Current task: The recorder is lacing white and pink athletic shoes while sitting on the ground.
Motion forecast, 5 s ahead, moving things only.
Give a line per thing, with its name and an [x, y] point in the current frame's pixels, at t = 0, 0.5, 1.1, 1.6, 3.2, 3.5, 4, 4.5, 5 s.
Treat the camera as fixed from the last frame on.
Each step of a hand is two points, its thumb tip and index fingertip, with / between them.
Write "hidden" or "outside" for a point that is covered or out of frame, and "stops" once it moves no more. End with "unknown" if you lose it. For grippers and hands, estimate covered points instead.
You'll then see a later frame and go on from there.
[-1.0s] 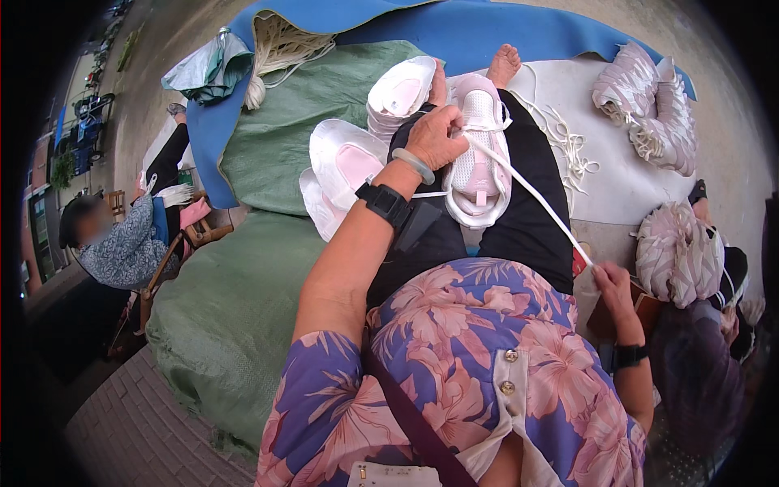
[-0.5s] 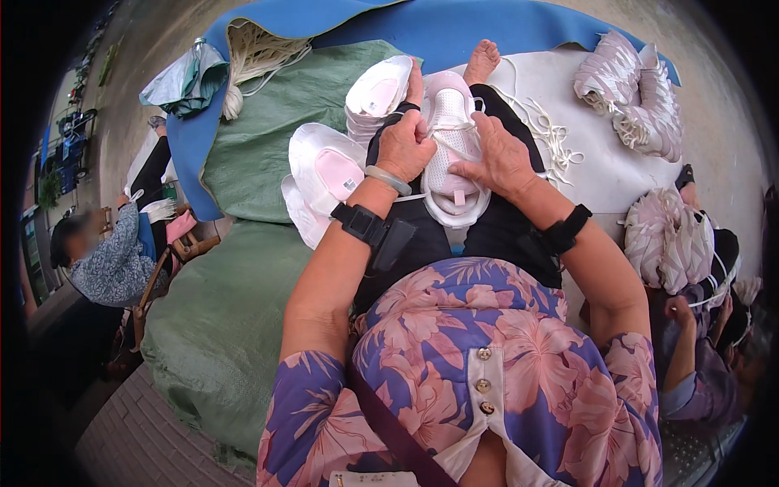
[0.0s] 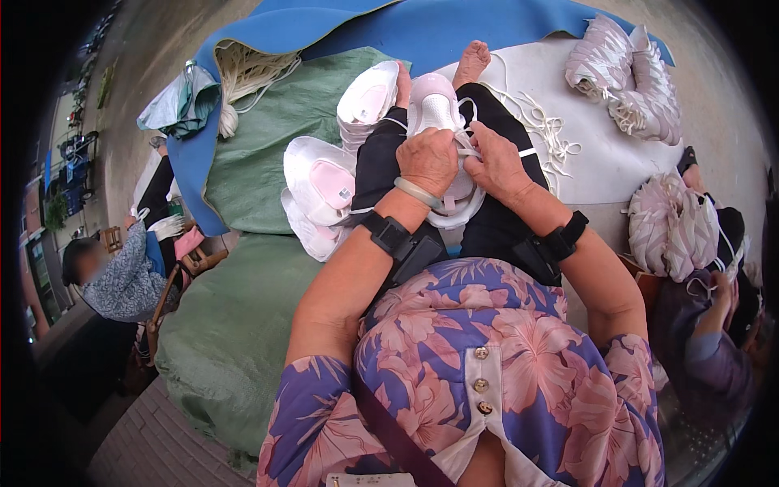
white and pink athletic shoe: [448, 149] [447, 149] [444, 153] [451, 152] [463, 151] stops
white shoelace: [464, 139] [456, 137] [448, 142] [446, 130] [465, 139] [464, 131] [463, 133] [466, 134] [453, 128]
left hand: [454, 142]/[448, 143] [454, 148]/[440, 148] [427, 160]/[423, 165] [276, 221]/[267, 226] [369, 176]/[371, 177] [325, 157]/[329, 152] [285, 170]/[293, 165] [287, 212]/[289, 202] [267, 191]/[269, 177]
right hand: [469, 160]/[473, 133] [469, 159]/[464, 142] [470, 162]/[467, 124] [471, 133]/[488, 116] [483, 157]/[489, 145] [513, 147]/[516, 149] [515, 162]/[521, 165] [512, 161]/[515, 162] [462, 131]/[464, 125]

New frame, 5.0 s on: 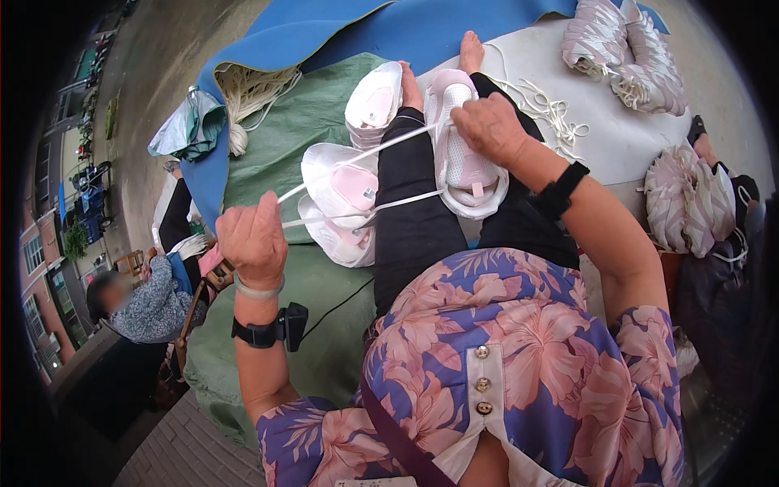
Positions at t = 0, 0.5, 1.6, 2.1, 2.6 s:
white shoelace: [447, 123] [459, 128] [468, 125] [444, 129] [445, 124]
left hand: [274, 205]/[273, 193] [280, 226]/[277, 223] [277, 240]/[280, 247] [424, 142]/[423, 146] [407, 139]/[411, 145]
right hand: [460, 125]/[461, 119] [518, 151]/[518, 141] [499, 72]/[500, 69] [475, 121]/[469, 130] [481, 128]/[478, 127]

